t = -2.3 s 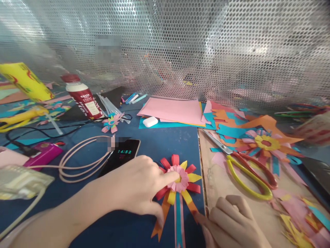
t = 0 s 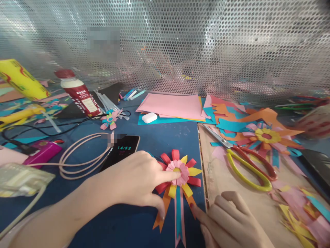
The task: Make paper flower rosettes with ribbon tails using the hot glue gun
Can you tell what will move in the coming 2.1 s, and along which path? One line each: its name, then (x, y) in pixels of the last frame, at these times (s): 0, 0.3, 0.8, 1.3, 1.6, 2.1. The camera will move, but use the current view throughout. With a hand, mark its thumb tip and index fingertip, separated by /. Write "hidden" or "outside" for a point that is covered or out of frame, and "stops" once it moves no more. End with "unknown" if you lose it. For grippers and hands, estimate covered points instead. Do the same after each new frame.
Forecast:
left hand: (171, 207)/(176, 177) (171, 209)/(176, 178) (173, 211)/(175, 168) (173, 191)/(176, 178) (170, 189)/(174, 179) (171, 208)/(179, 175)
right hand: (204, 217)/(191, 210) (194, 220)/(180, 210) (199, 216)/(185, 212) (202, 213)/(193, 207) (201, 209)/(198, 213) (204, 208)/(200, 219)

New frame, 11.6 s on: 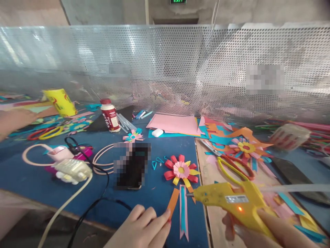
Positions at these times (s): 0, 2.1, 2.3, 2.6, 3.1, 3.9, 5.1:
yellow hot glue gun: hidden (198, 193) (196, 192) (193, 190) (188, 187) (224, 127) hidden
orange paper ribbon tail: (172, 205) (171, 208) (172, 208) (172, 207) (172, 207) (168, 215) (168, 215)
left hand: (161, 232)/(169, 224) (165, 233)/(172, 221) (164, 232)/(170, 220) (164, 236)/(168, 225) (163, 234)/(167, 223) (175, 219)/(173, 201) unknown

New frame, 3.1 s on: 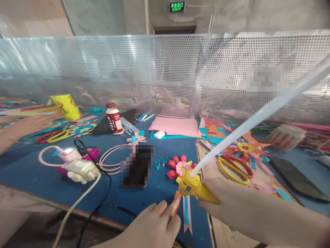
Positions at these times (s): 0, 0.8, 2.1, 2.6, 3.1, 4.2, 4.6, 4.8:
yellow hot glue gun: (191, 184) (221, 127) hidden hidden (94, 137) stops
orange paper ribbon tail: (176, 204) (173, 212) stops
pink and blue paper ribbon tail: (187, 210) (187, 210) (187, 210) (187, 210) (188, 207) (187, 200) stops
left hand: (168, 229)/(172, 219) (180, 209)/(177, 195) unknown
right hand: (217, 209)/(212, 221) (216, 134)/(205, 143) (203, 158)/(195, 165) (206, 181)/(200, 185) (202, 214)/(189, 208) (188, 210)/(186, 196) (187, 208)/(185, 192) (187, 207)/(184, 192)

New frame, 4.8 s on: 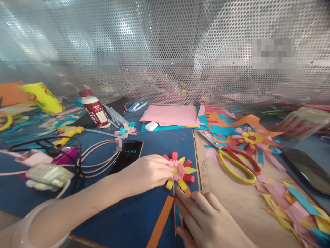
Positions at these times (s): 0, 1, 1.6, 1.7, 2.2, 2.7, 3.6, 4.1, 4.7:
red, yellow and pink paper flower: (176, 170) (175, 171) (176, 172) (175, 172) (175, 172) (173, 172) (174, 176) stops
orange paper ribbon tail: (161, 221) (161, 221) (161, 221) (161, 221) (161, 221) (168, 208) (168, 199) (167, 202) (166, 202)
left hand: (172, 180)/(177, 178) (172, 182)/(177, 180) (171, 182)/(181, 179) (169, 183)/(182, 180) (167, 178)/(181, 176) (163, 246)/(168, 226) (163, 229)/(170, 211) (162, 229)/(168, 214) (160, 230)/(167, 216)
right hand: (176, 222)/(175, 199) (177, 221)/(174, 197) (189, 213)/(180, 194) (196, 207)/(184, 189) (192, 202)/(182, 196) (177, 182)/(174, 181) (181, 187)/(177, 186) (181, 190)/(177, 188) (180, 191)/(176, 188)

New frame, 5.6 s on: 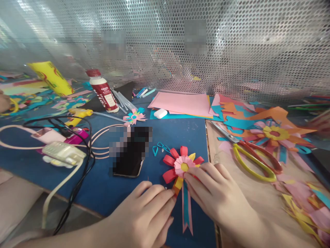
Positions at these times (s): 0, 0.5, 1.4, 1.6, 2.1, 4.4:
red, yellow and pink paper flower: (185, 167) (185, 167) (183, 168) (182, 169) (182, 168) (181, 157)
orange paper ribbon tail: (175, 191) (175, 191) (172, 197) stops
left hand: (172, 220)/(176, 208) (172, 219)/(176, 207) (180, 204)/(184, 171) (182, 205)/(183, 173) (184, 205)/(186, 174) unknown
right hand: (191, 181)/(185, 177) (191, 183)/(186, 178) (201, 179)/(186, 173) (199, 180)/(186, 174) (200, 185)/(186, 174) unknown

